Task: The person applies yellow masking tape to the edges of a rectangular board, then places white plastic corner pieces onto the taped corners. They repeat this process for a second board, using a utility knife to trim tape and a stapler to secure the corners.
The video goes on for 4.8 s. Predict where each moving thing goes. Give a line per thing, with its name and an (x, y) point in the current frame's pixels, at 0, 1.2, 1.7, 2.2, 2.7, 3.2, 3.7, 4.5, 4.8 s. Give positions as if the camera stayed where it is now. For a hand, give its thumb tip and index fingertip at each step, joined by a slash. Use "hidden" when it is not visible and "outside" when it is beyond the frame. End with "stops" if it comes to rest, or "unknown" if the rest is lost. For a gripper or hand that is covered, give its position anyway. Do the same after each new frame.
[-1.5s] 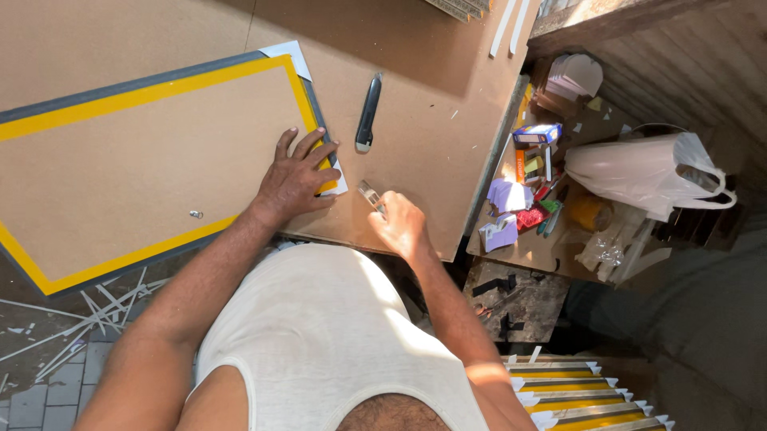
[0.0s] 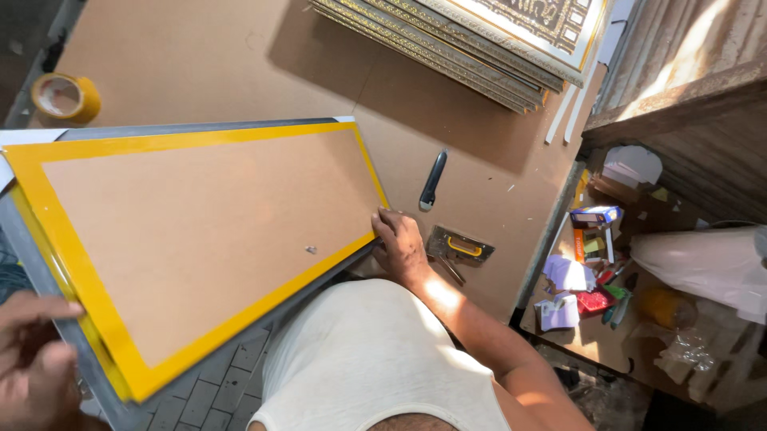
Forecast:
gold picture frame with yellow-taped back: (210, 233) hidden hidden (447, 163) (418, 176) (252, 179) (283, 248) (283, 208) (274, 197)
white corner piece: hidden (574, 270) (573, 273) (587, 278) (581, 158) (501, 134) (515, 240) (397, 266) (394, 256)
right hand: (377, 245)/(373, 216) (559, 266)/(598, 267) (559, 275)/(583, 273) (586, 274)/(587, 274) (595, 194)/(613, 183) (505, 158)/(542, 139) (497, 274)/(526, 226) (410, 267)/(405, 267) (404, 263)/(398, 258)

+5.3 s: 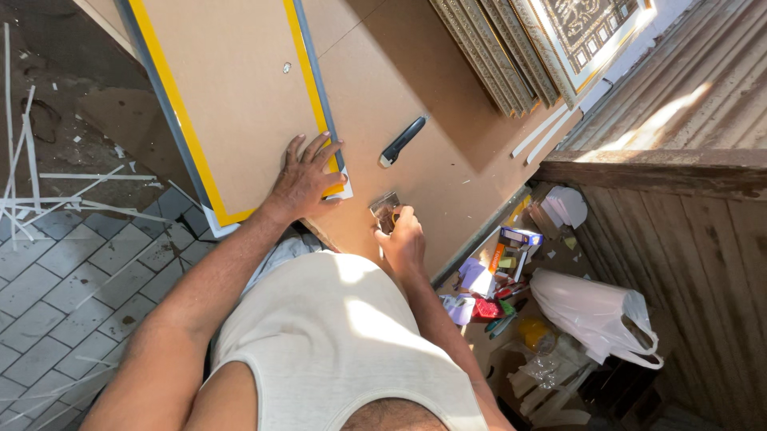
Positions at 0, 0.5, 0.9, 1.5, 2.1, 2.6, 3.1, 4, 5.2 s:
gold picture frame with yellow-taped back: (234, 86) (234, 86) (234, 86) (234, 86) (229, 87) (276, 57) outside outside outside
metal staple gun with yellow handle: (386, 213) (358, 209) (354, 210) (384, 216) (374, 214) (381, 217) (389, 221) stops
left hand: (341, 204)/(345, 182) (339, 200)/(342, 182) (339, 201)/(343, 181) (249, 170)/(207, 116) (246, 162)/(160, 113) (272, 126)/(275, 119) (267, 144)/(274, 143) outside outside
right hand: (375, 227)/(396, 208) (355, 215)/(361, 207) (340, 212)/(360, 204) (376, 228)/(391, 216) (364, 214)/(378, 218) (312, 194)/(347, 156) (390, 123)/(399, 119) outside outside

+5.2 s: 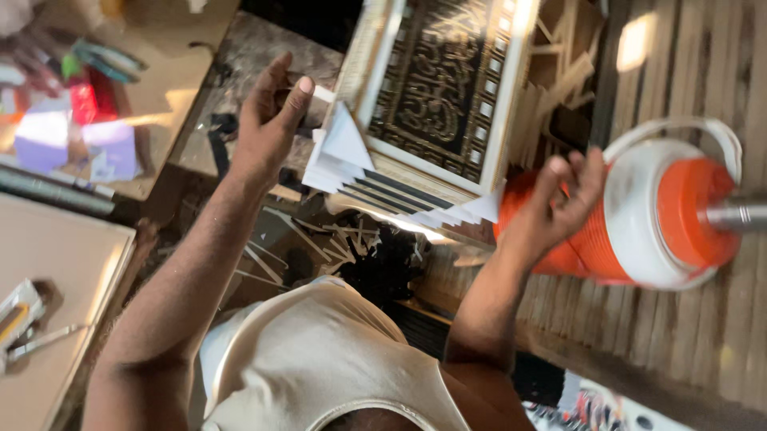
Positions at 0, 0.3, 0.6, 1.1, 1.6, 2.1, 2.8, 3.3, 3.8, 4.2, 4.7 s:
left hand: (309, 94)/(290, 67) (176, 246)/(169, 228) outside outside outside outside outside outside outside outside outside
right hand: (549, 169)/(577, 157) (330, 214)/(332, 191) outside/(27, 271) outside outside outside outside outside outside outside outside

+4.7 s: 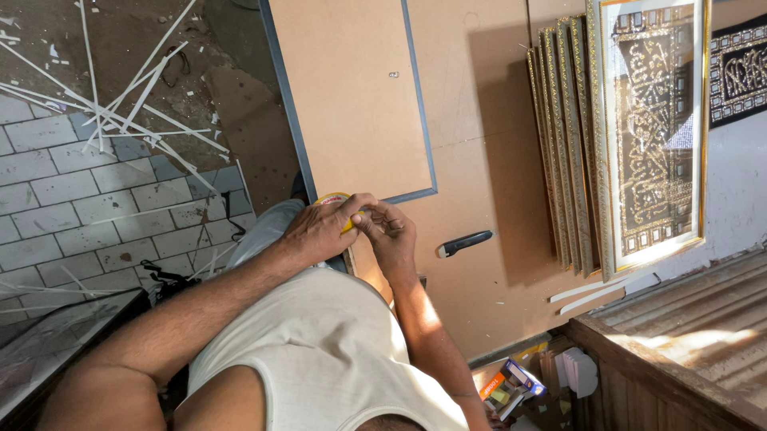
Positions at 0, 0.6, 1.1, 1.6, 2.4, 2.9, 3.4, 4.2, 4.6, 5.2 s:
black utility knife: (464, 244) (464, 244) (464, 244) (464, 244) (464, 244) (464, 244) (468, 245) (337, 229) (347, 250) (385, 150)
yellow tape roll: (334, 210) (286, 240) (298, 227) (300, 224) (302, 222) (304, 222) (308, 223) (306, 219) (300, 221) (279, 203)
left hand: (358, 226)/(364, 199) (312, 239)/(314, 225) (334, 211)/(327, 213) (331, 209)/(326, 211) (333, 209)/(327, 209) (335, 206)/(328, 207) (337, 208)/(330, 209) (324, 204)/(323, 205) (319, 204)/(319, 202) (310, 208)/(292, 177)
right hand: (357, 219)/(360, 207) (436, 199)/(437, 198) (431, 181)/(432, 179) (430, 184)/(433, 183) (430, 182)/(433, 183) (320, 245)/(332, 198) (474, 213)/(506, 210) (334, 241)/(341, 225) (350, 257)/(352, 251) (349, 202)/(335, 184)

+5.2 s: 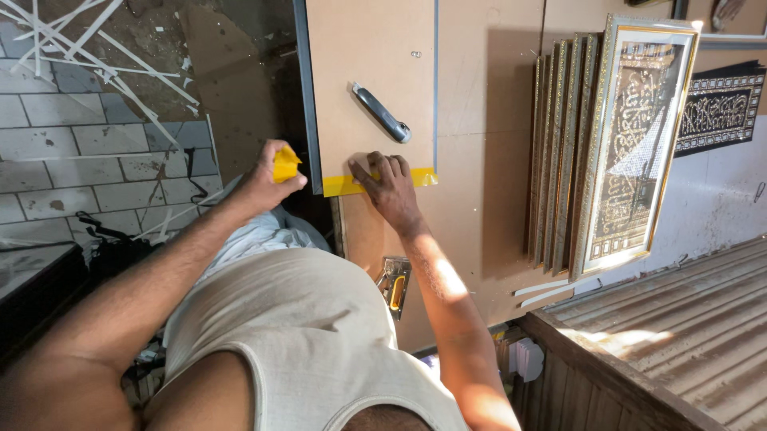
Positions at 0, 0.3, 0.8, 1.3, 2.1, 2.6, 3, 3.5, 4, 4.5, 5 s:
gold picture frame with grey-edged back: (372, 66) (372, 66) (372, 66) (372, 66) (379, 65) (393, 59) stops
yellow tape roll: (284, 165) (333, 147) (328, 154) (327, 155) (364, 185) (385, 176) (368, 128) (342, 64) outside outside outside
left hand: (317, 175)/(301, 140) (360, 186)/(366, 155) (343, 181)/(355, 167) (333, 188)/(352, 168) (368, 219)/(396, 195) (387, 210)/(408, 183) (365, 142)/(384, 143) (318, 91)/(360, 101) outside outside outside
right hand: (356, 175)/(347, 154) (365, 181)/(351, 162) (423, 172)/(410, 153) (357, 184)/(351, 162) (445, 195)/(474, 176) (416, 205)/(468, 207) (353, 186)/(378, 198) (325, 103)/(340, 114) (349, 225)/(348, 229) (365, 216)/(366, 221) (365, 211)/(367, 217)

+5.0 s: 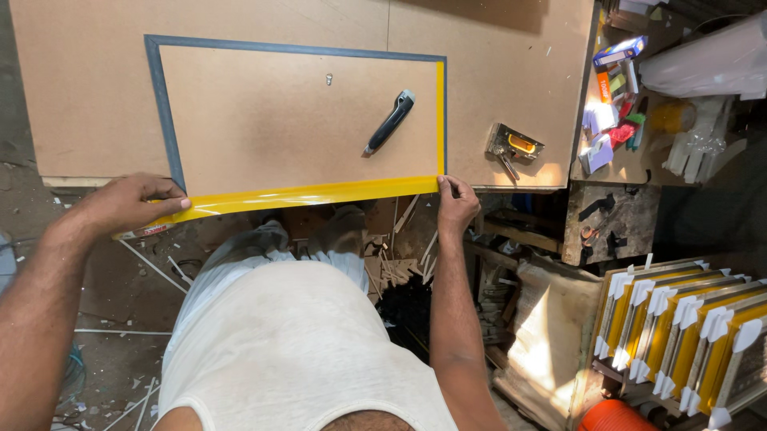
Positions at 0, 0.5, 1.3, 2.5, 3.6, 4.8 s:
black utility knife: (389, 122) (389, 122) (389, 122) (192, 216) (283, 118) (283, 118)
yellow tape roll: (146, 224) (147, 221) (143, 217) (160, 211) (132, 165) (163, 168)
left hand: (203, 203)/(195, 204) (201, 200)/(193, 203) (197, 200)/(186, 204) (179, 195)/(178, 188) (204, 197)/(172, 156) (202, 204)/(197, 171)
right hand: (441, 172)/(446, 170) (441, 172)/(465, 167) (354, 214)/(383, 165) (170, 228)/(169, 191) (219, 198)/(195, 178) (278, 187)/(252, 172)

